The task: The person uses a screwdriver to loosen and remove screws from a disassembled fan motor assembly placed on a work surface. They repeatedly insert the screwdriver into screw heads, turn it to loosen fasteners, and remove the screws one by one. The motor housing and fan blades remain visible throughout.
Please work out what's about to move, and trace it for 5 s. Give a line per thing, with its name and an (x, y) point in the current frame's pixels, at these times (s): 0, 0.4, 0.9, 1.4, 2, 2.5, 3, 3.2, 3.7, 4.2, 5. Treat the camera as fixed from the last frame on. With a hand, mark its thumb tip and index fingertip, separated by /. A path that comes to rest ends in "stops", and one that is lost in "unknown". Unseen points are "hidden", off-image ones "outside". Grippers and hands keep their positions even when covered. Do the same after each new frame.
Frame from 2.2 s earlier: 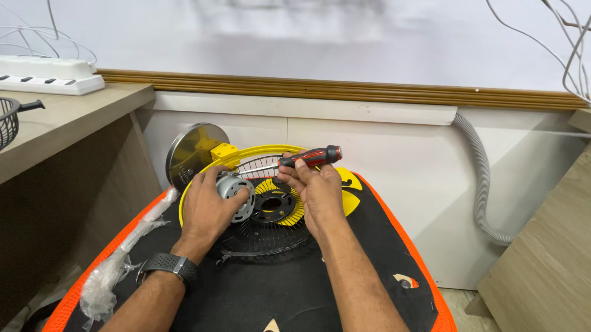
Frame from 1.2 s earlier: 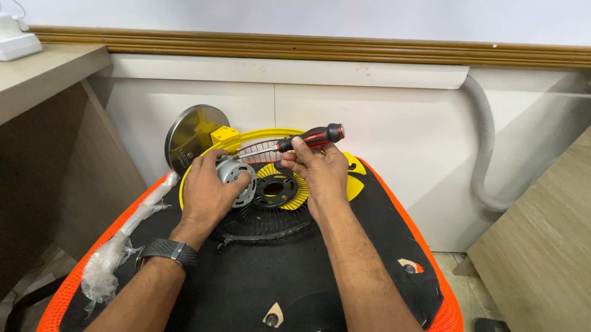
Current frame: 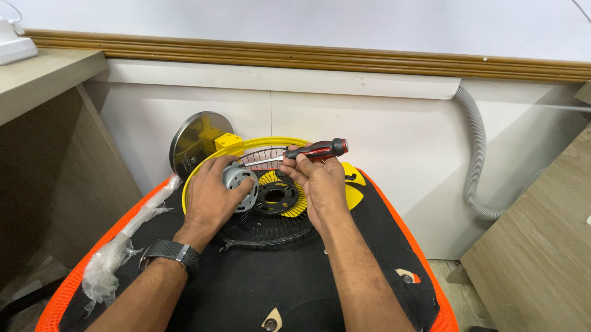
left hand: (250, 182)/(233, 161) (250, 181)/(234, 160) (250, 181)/(227, 155) (250, 182)/(226, 160) (249, 181)/(227, 160) (251, 180)/(235, 163) (254, 177)/(237, 160) (253, 176)/(237, 158) (249, 174)/(236, 157) stops
right hand: (300, 153)/(300, 149) (299, 153)/(300, 152) (301, 153)/(300, 148) (303, 157)/(303, 150) (304, 152)/(302, 155) (305, 153)/(302, 152) (306, 151)/(302, 153) (308, 151)/(304, 152) (304, 149)/(300, 153) (310, 149)/(310, 154) (312, 145)/(310, 149)

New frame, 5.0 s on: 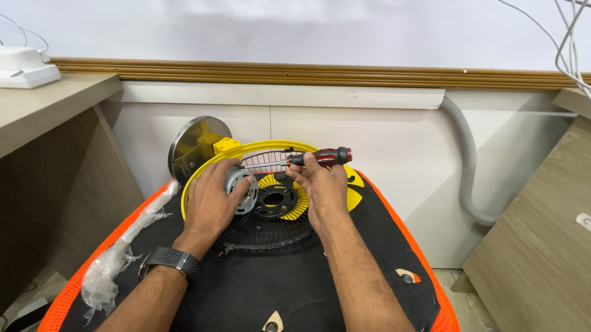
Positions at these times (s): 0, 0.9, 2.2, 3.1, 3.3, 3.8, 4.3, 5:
right hand: (309, 153)/(307, 157) (307, 160)/(307, 163) (300, 159)/(301, 162) (304, 157)/(301, 161) (305, 158)/(301, 162) (293, 162)/(301, 158) stops

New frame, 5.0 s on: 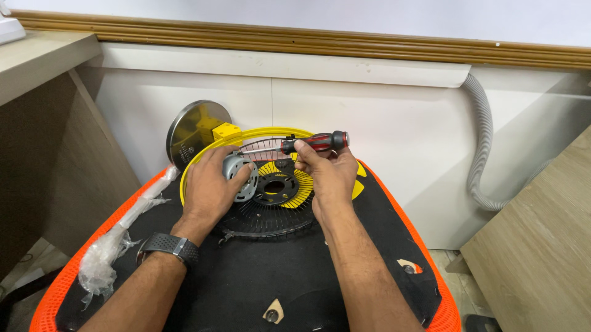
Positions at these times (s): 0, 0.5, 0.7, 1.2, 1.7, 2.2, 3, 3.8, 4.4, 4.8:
left hand: (251, 167)/(234, 150) (250, 166)/(235, 148) (250, 166)/(235, 149) (250, 166)/(235, 149) (251, 166)/(236, 149) (251, 165)/(236, 148) (250, 167)/(235, 149) (251, 168)/(229, 146) (250, 169)/(222, 152) (250, 169)/(221, 150)
right hand: (299, 144)/(313, 142) (301, 140)/(309, 139) (300, 148)/(315, 139) (301, 145)/(312, 141) (301, 146)/(311, 143) (300, 141)/(308, 140) (301, 142)/(303, 136) (299, 141)/(302, 143) (300, 142)/(300, 141) (301, 143)/(304, 138)

